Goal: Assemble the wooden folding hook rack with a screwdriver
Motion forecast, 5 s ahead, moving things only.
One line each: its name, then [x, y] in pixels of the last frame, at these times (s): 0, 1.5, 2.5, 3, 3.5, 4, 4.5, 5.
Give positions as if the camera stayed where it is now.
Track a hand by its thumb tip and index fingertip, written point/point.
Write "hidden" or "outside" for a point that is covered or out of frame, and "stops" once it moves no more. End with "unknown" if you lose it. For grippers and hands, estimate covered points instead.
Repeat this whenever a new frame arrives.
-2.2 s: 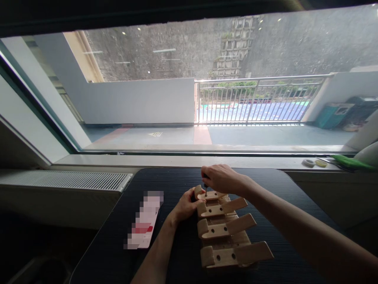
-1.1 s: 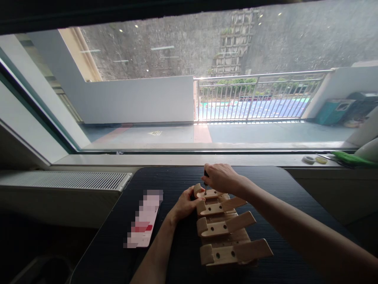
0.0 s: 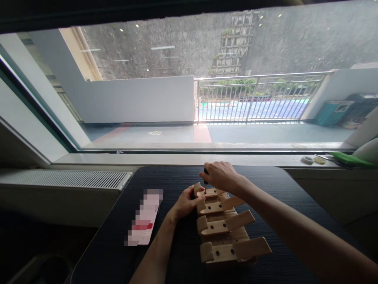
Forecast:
right hand: [201, 173]/[209, 174] [204, 176]/[205, 175] [202, 177]/[205, 176] [206, 177]/[203, 177] [202, 176]/[207, 175] [204, 176]/[203, 177] [200, 174]/[206, 173] [199, 176]/[202, 179]

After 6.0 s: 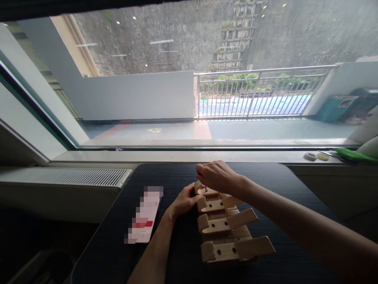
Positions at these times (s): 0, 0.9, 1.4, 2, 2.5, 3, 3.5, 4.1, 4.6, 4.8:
right hand: [198, 174]/[203, 176] [202, 172]/[209, 173] [203, 166]/[211, 170] [204, 171]/[207, 171] [207, 171]/[207, 171] [209, 172]/[211, 172] [205, 172]/[205, 173] [207, 174]/[202, 172] stops

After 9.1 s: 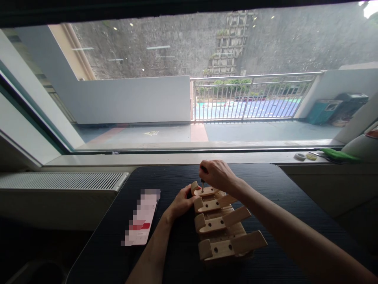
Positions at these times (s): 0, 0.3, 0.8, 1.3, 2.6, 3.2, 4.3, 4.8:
right hand: [201, 169]/[203, 172] [198, 177]/[198, 178] [199, 170]/[203, 172] [199, 174]/[198, 176] [194, 177]/[195, 179] [198, 169]/[200, 172] [198, 176]/[198, 175] [194, 174]/[199, 173]

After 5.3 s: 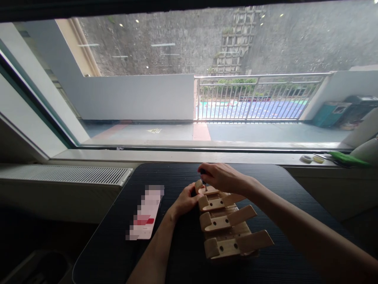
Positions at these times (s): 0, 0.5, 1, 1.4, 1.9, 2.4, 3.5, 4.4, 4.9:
small black-handled screwdriver: [204, 177] [205, 173] [207, 175] [207, 174] [211, 174] [205, 175] [208, 174] stops
left hand: [205, 196]/[206, 190] [205, 195]/[206, 188] [205, 195]/[206, 188] [205, 195]/[205, 189] [204, 196]/[206, 188] [204, 196]/[205, 188] [199, 198]/[204, 188] [150, 193]/[150, 186] [141, 203]/[142, 200]
right hand: [202, 174]/[201, 174] [202, 170]/[206, 171] [207, 170]/[205, 169] [206, 171]/[208, 173] [208, 169]/[210, 168] [203, 171]/[206, 172] [205, 168]/[209, 168] stops

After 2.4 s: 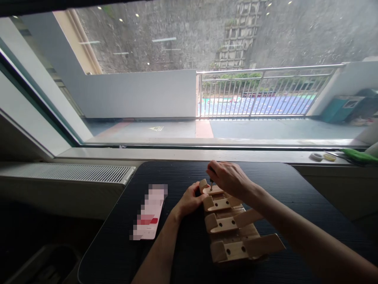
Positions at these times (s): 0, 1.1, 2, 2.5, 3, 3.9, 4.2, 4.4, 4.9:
left hand: [209, 196]/[210, 188] [204, 198]/[210, 188] [153, 192]/[153, 185] [144, 203]/[145, 200] [143, 212]/[147, 202] [205, 189]/[210, 184] [209, 194]/[210, 186] stops

